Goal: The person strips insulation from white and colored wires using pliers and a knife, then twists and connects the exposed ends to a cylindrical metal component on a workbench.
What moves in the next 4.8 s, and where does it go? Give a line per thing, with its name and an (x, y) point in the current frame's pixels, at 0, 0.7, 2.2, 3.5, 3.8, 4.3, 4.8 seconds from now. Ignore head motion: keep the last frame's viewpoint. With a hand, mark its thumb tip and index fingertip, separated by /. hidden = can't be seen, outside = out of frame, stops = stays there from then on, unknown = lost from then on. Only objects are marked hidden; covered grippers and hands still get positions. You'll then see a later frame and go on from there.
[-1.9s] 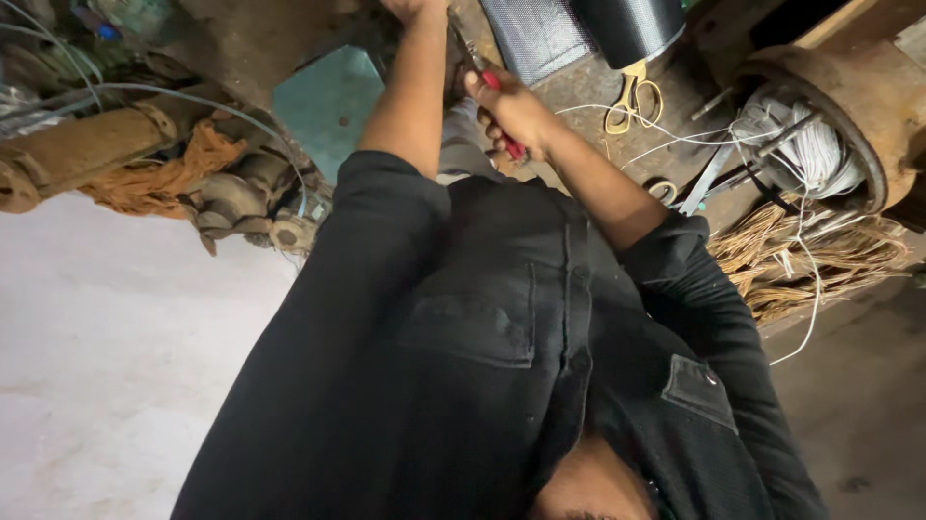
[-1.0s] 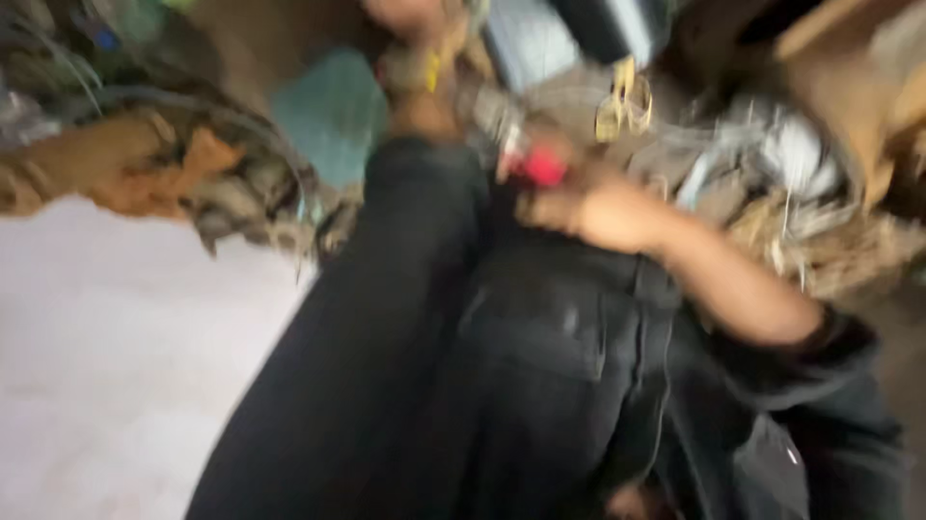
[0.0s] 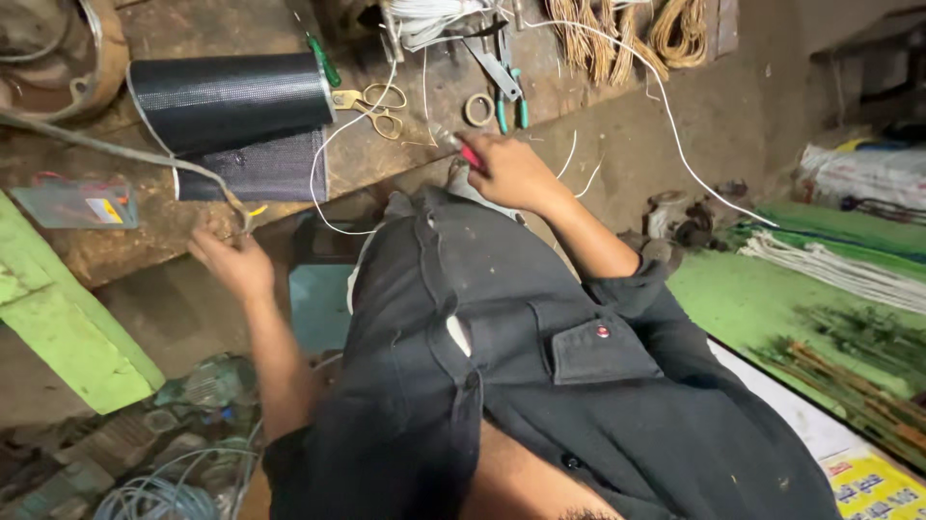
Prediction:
red-handled pliers: (462, 149) (448, 98) (448, 98) (448, 98) (463, 90) (467, 76) (457, 152)
grey cable with colored wires: (181, 165) (181, 165) (181, 165) (181, 165) (181, 165) (131, 252) (38, 307)
large bunch of wire coils: (590, 36) (607, 20) (530, 383) hidden hidden hidden hidden
left hand: (241, 232)/(205, 209) (259, 258)/(221, 253) (459, 121)/(381, 68) unknown
right hand: (469, 174)/(457, 129) (539, 33)/outside (515, 170)/(527, 82) (510, 115)/(508, 99) (485, 119)/(487, 97) (467, 91)/(473, 65) (456, 173)/(471, 151)

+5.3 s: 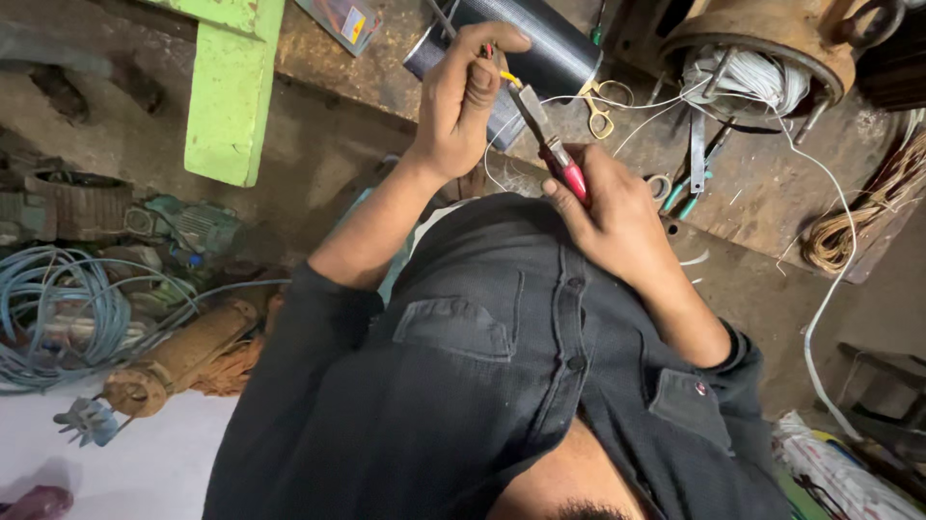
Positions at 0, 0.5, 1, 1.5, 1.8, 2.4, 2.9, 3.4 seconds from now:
red-handled pliers: (558, 155) (572, 166) (602, 191) (610, 215) (620, 233) (638, 260) (613, 218) (584, 199)
grey cable with colored wires: (449, 26) (455, 50) (503, 114) (531, 145) (544, 155) (587, 123) (517, 72) (513, 19)
left hand: (486, 70)/(516, 37) (472, 91)/(533, 83) (536, 136)/(574, 104) (560, 183)/(546, 131) (571, 220)/(565, 180) (613, 256)/(607, 210) (584, 185)/(583, 146) (581, 146)/(586, 105)
right hand: (548, 185)/(566, 155) (556, 184)/(566, 155) (585, 207)/(599, 180) (597, 229)/(607, 202) (608, 251)/(624, 224) (624, 282)/(644, 243) (594, 238)/(611, 192) (566, 210)/(585, 172)

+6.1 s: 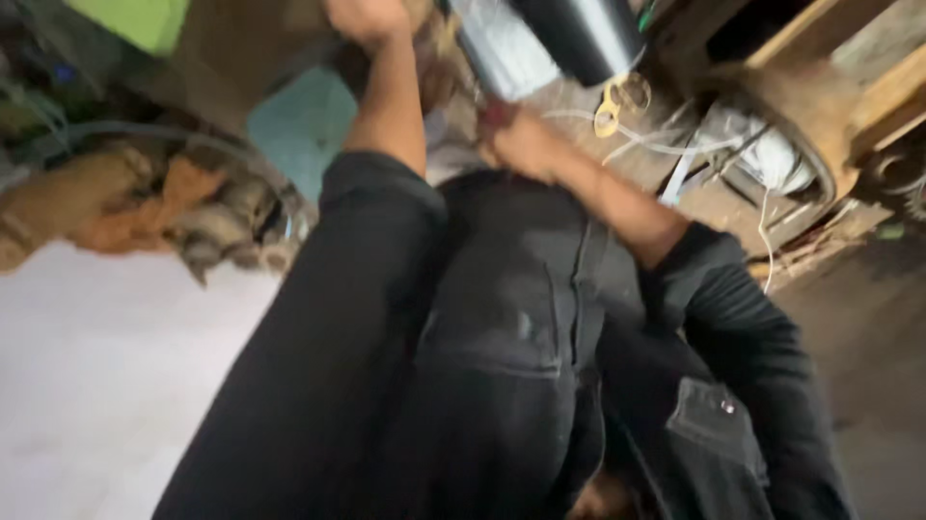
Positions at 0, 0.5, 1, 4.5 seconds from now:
red-handled pliers: (492, 107) (464, 70) (459, 64) (523, 163)
right hand: (464, 120)/(463, 112) (449, 81)/(460, 80) (449, 79)/(464, 75) (517, 199)/(519, 185)

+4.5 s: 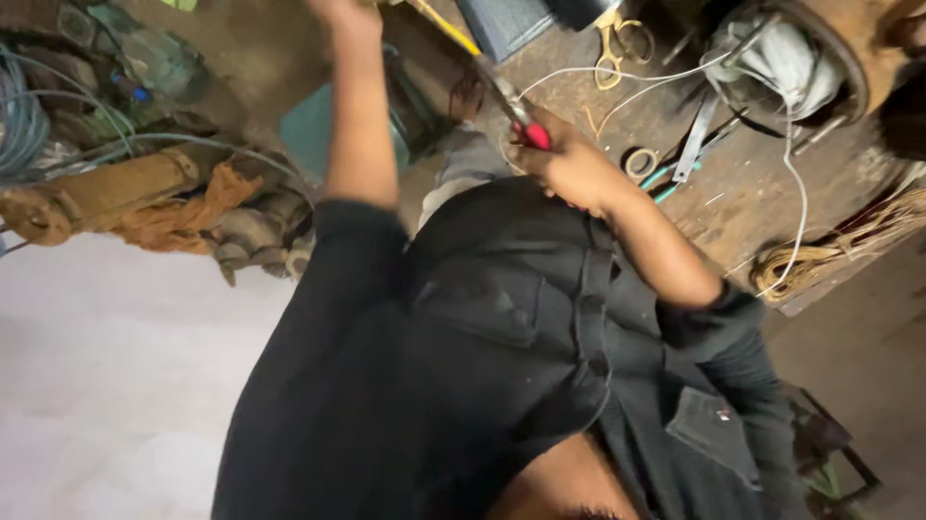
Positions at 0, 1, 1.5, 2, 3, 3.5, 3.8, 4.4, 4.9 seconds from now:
red-handled pliers: (521, 118) (491, 133) (485, 147) (536, 155) (631, 163) (593, 165) (586, 157) (542, 163) (514, 162)
grey cable with colored wires: hidden (450, 49) (435, 43) outside outside outside outside outside outside
right hand: (515, 156)/(518, 144) (473, 149)/(477, 146) (474, 179)/(474, 163) (526, 178)/(541, 142) (608, 174)/(625, 192) (571, 177)/(597, 200) (562, 169)/(590, 192) (523, 210)/(536, 186) (500, 199)/(529, 137)

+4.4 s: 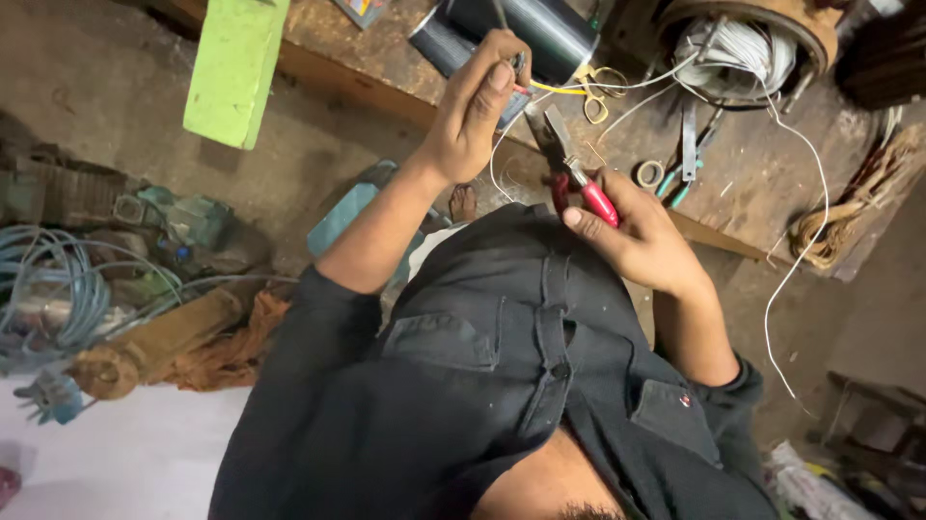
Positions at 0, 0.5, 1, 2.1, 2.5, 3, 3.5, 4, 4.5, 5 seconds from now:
red-handled pliers: (574, 176) (555, 178) (617, 196) (574, 176) (580, 180) (602, 205) (613, 187) (651, 229) (720, 167) (739, 170)
grey cable with colored wires: (502, 20) (509, 6) (457, 4) (507, 32) (525, 27) (489, 39) (495, 13) (455, 49) (495, 55) (503, 40)
left hand: (503, 78)/(526, 73) (430, 11)/(466, 30) (409, 30)/(424, 29) (523, 108)/(538, 101) (526, 61)/(543, 103) outside/(400, 12) (460, 36)/(489, 70) (439, 133)/(442, 123) (521, 161)/(518, 158) (527, 146)/(532, 151)
right hand: (571, 219)/(574, 199) (545, 218)/(557, 159) (601, 220)/(618, 181) (579, 210)/(550, 208) (582, 206)/(590, 172) (604, 226)/(615, 198) (598, 209)/(618, 156) (640, 240)/(651, 232) (684, 178)/(716, 164) (532, 173)/(549, 129)

